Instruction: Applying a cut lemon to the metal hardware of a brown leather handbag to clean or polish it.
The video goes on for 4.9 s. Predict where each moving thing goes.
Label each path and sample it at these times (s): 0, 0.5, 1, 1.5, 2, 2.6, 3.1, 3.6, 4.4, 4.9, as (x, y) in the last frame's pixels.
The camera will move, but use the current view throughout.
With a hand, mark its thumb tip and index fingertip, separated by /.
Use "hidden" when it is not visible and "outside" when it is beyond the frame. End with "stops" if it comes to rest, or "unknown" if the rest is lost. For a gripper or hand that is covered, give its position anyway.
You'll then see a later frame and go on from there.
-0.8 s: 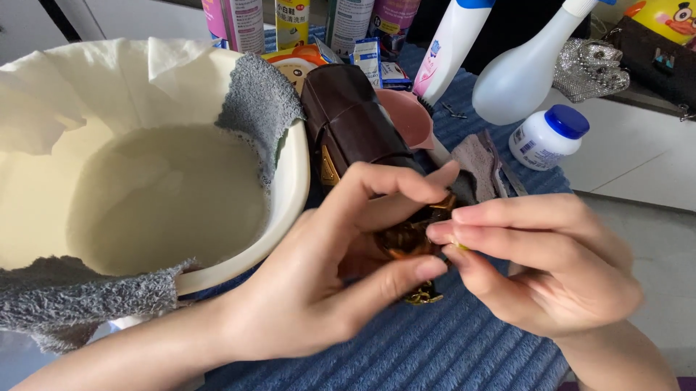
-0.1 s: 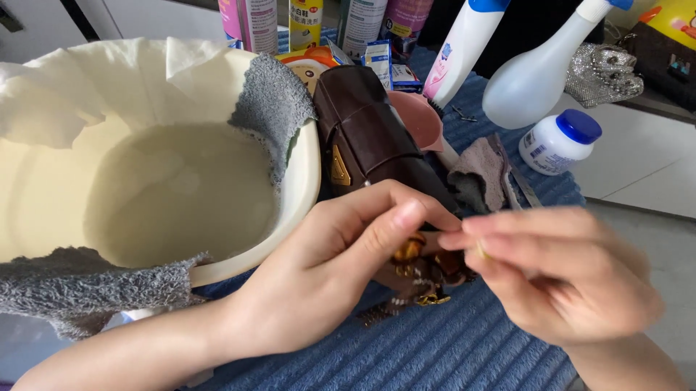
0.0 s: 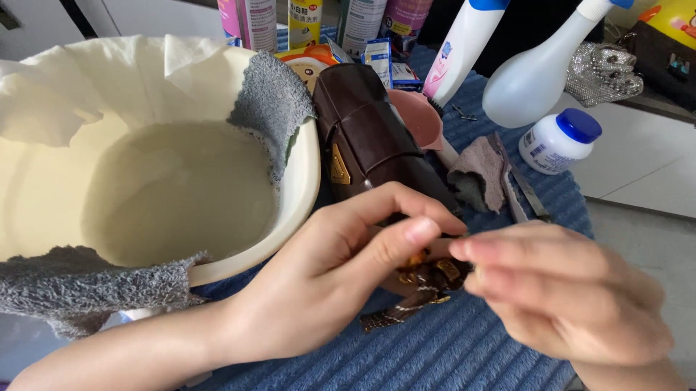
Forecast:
gold bell charm with brown braided strap: (415, 264) (423, 276) (429, 275) (432, 272) (424, 278) (416, 288) (445, 233) (456, 241) (455, 235) (465, 247)
small lemon piece: hidden hidden hidden hidden (429, 275) (432, 261) (435, 250) (460, 254) (469, 255) (468, 263)
left hand: (424, 227)/(456, 233) (430, 239)/(471, 240) (433, 248)/(469, 250) (436, 249)/(465, 243) (431, 247)/(467, 240) (442, 250)/(483, 242) (448, 287)/(466, 226) (443, 280)/(458, 215) (438, 269)/(457, 221) (444, 274)/(474, 227)
right hand: (479, 301)/(488, 271) (430, 286)/(437, 283) (445, 299)/(421, 300) (448, 288)/(435, 280) (442, 293)/(437, 274) (442, 291)/(438, 278) (449, 280)/(457, 248) (461, 281)/(480, 267) (480, 263)/(486, 256) (479, 289)/(489, 274)

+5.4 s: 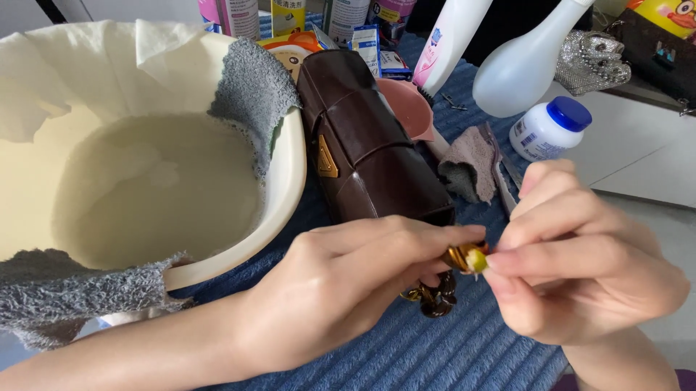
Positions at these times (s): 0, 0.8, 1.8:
gold bell charm with brown braided strap: (462, 257) (463, 244) (365, 133)
small lemon piece: (476, 261) (497, 253) (499, 195)
left hand: (439, 276)/(475, 232) (440, 272)/(479, 232) (351, 177)/(363, 131)
right hand: (493, 262)/(499, 256) (498, 263)/(516, 257) (506, 195)/(531, 193)

